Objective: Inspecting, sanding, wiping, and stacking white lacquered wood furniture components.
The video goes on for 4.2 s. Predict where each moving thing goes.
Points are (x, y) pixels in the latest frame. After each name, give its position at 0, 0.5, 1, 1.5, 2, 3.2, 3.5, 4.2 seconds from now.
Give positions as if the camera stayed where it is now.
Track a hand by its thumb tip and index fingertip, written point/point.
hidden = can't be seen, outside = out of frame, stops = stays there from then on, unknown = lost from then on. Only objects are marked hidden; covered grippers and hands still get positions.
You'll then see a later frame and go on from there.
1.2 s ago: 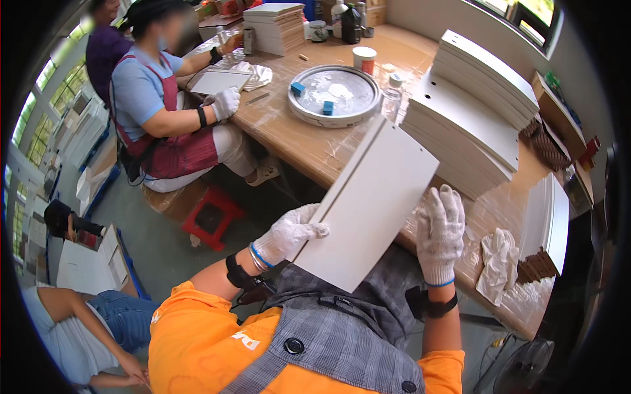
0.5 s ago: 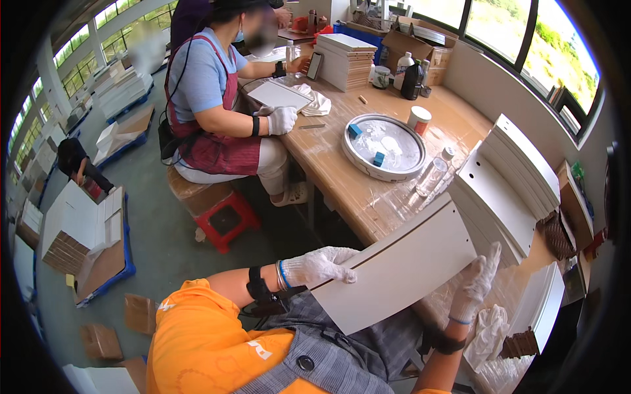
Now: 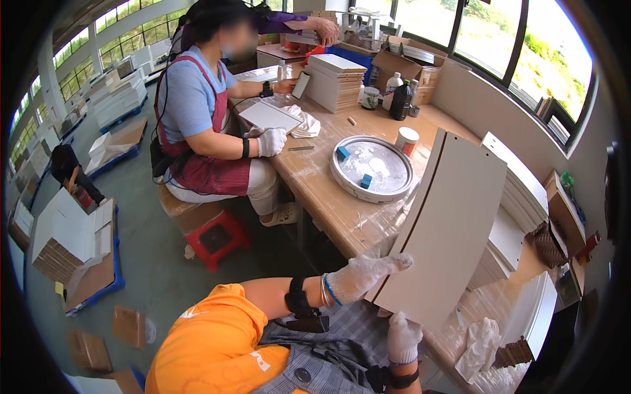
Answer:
white grooved wood panel: (444, 229) (502, 272) (554, 310) (544, 312) (540, 327) hidden hidden hidden
left hand: (409, 256)/(415, 240) (408, 296)/(416, 285) (372, 292)/(377, 284) (391, 283)/(396, 273) (401, 211)/(412, 208) (221, 185)/(240, 227) (164, 170)/(145, 199) (91, 199)/(66, 212)
right hand: (392, 313)/(386, 313) (444, 351)/(464, 342) (548, 339)/(547, 337) (547, 333)/(536, 347) (415, 244)/(411, 219) (334, 250)/(300, 227) (325, 288)/(296, 245) (299, 280)/(294, 284)

